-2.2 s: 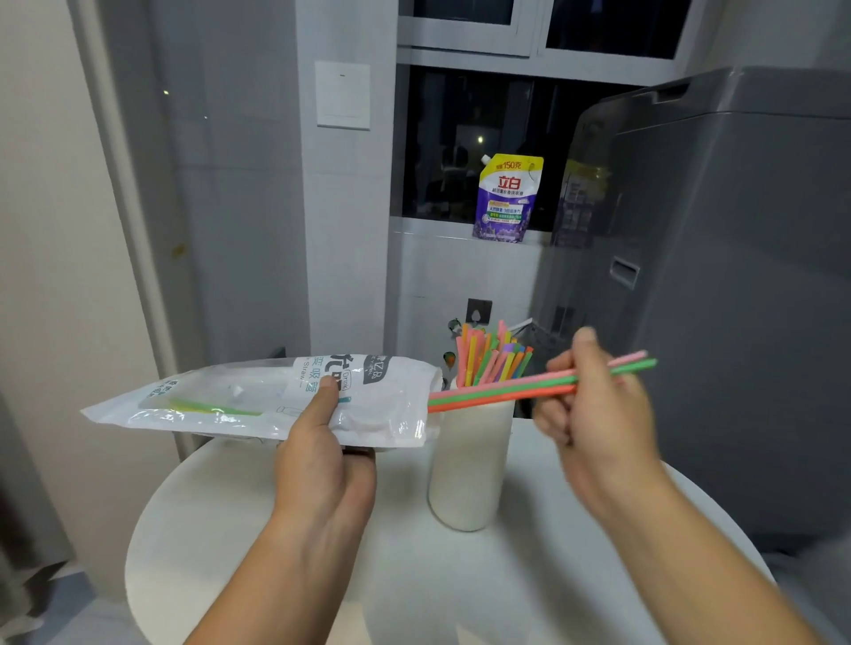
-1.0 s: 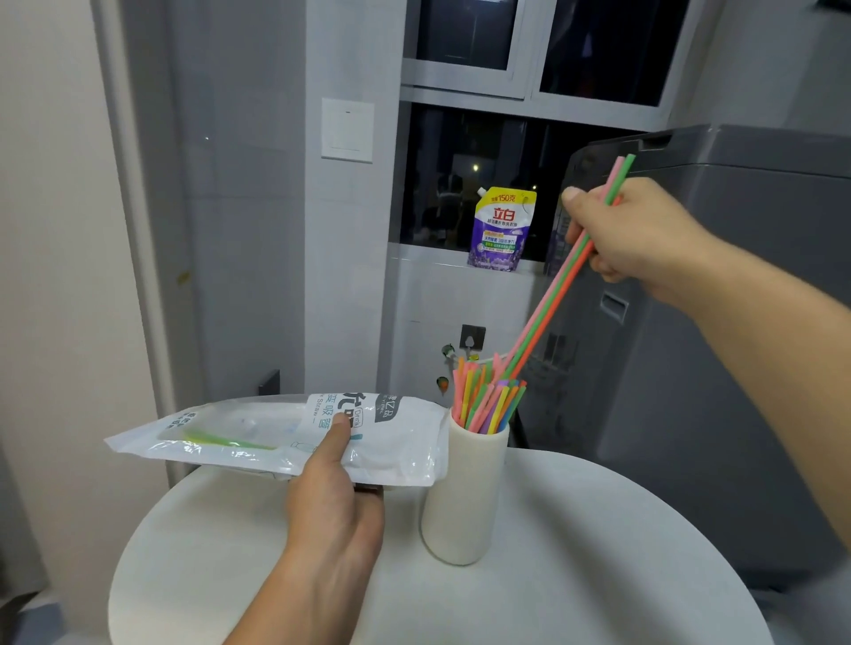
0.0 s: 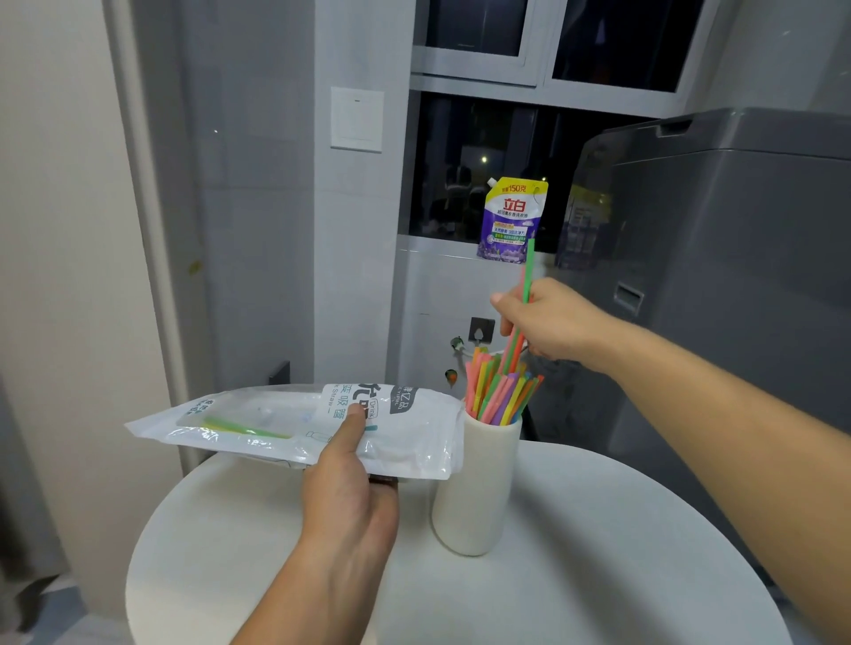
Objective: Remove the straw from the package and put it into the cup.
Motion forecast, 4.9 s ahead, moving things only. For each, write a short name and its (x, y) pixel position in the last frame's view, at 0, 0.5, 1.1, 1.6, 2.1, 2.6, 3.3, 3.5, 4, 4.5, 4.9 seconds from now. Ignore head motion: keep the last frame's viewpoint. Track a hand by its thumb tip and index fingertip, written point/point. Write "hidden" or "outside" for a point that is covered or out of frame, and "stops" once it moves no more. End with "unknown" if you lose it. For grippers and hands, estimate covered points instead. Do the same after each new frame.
white plastic straw package: (306, 430) (307, 428) (310, 428) (312, 419) (311, 398) (371, 365) (303, 350) (318, 354) (297, 354) (324, 350) (309, 348)
bunch of green, orange, yellow and blue straws: (283, 436) (283, 434) (287, 434) (289, 423) (291, 402) (365, 379) (318, 385) (334, 390) (331, 398) (370, 415) (373, 430)
left hand: (369, 402)/(355, 385) (369, 401)/(357, 384) (371, 404)/(359, 385) (377, 395)/(368, 376) (379, 386)/(368, 363) (455, 432)/(445, 393) (375, 379)/(371, 358) (399, 391)/(396, 367) (403, 407)/(401, 366) (402, 398)/(402, 364) (395, 393)/(393, 360)
right hand: (495, 290)/(506, 335) (494, 280)/(503, 241) (489, 326)/(479, 320) (476, 364)/(485, 333) (522, 430)/(477, 450) (487, 461)/(445, 436) (462, 474)/(441, 488) (481, 469)/(457, 475) (482, 462)/(463, 474) (491, 467)/(462, 490) (480, 459)/(456, 471)

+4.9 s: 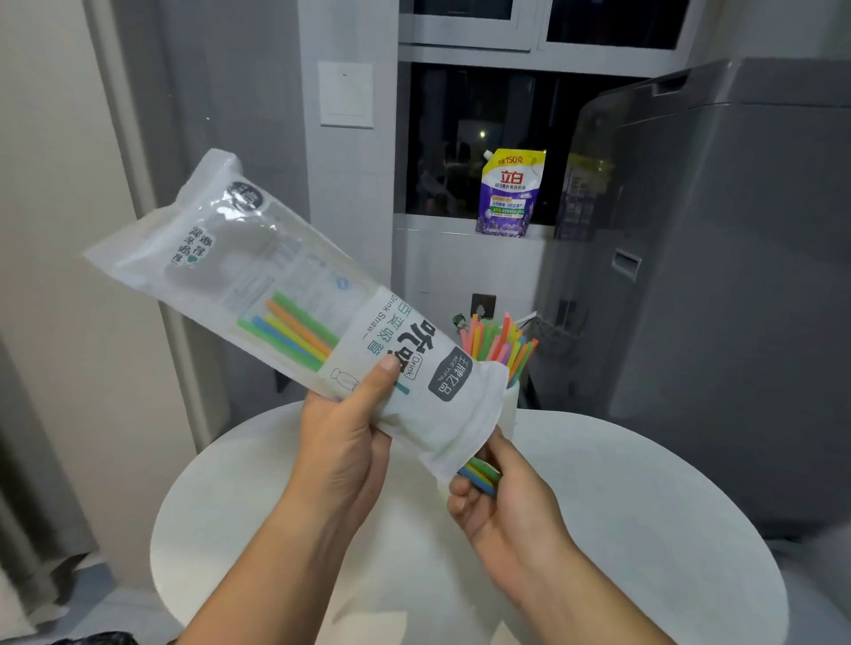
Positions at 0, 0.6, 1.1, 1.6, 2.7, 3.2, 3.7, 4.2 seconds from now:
white plastic straw package: (306, 319) (326, 359) (306, 376) (276, 379) (287, 385) stops
bunch of green, orange, yellow and blue straws: (372, 396) (436, 383) (482, 342) (565, 302) (586, 218) (573, 208) (548, 224) (534, 245)
left hand: (391, 359)/(389, 328) (384, 358)/(379, 333) (356, 356)/(356, 342) (335, 352)/(334, 334) (345, 361)/(344, 342) (352, 363)/(347, 343) stops
right hand: (478, 421)/(455, 433) (533, 350)/(522, 364) (567, 292)/(553, 321) (645, 221)/(634, 256) (626, 70)/(623, 127) (593, 64)/(598, 113) (551, 93)/(564, 135) (527, 135)/(539, 173)

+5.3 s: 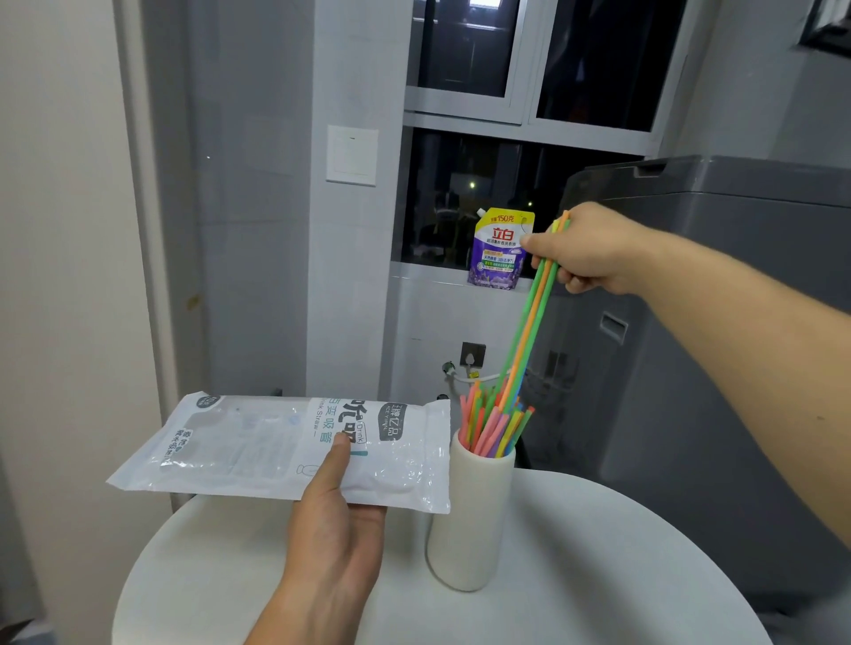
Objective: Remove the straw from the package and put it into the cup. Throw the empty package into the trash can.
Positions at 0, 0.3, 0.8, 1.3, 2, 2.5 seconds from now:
bunch of green, orange, yellow and blue straws: (529, 326) (512, 358) (500, 402) (490, 393) hidden hidden
left hand: (355, 431)/(353, 409) (358, 431)/(352, 409) (357, 433)/(353, 412) (365, 435)/(360, 412) (367, 438)/(360, 414) (338, 444)/(337, 419)
right hand: (521, 238)/(534, 259) (496, 277)/(509, 299) (474, 363)/(491, 382) (476, 361)/(481, 342) (480, 360)/(484, 336) (481, 357)/(490, 318)

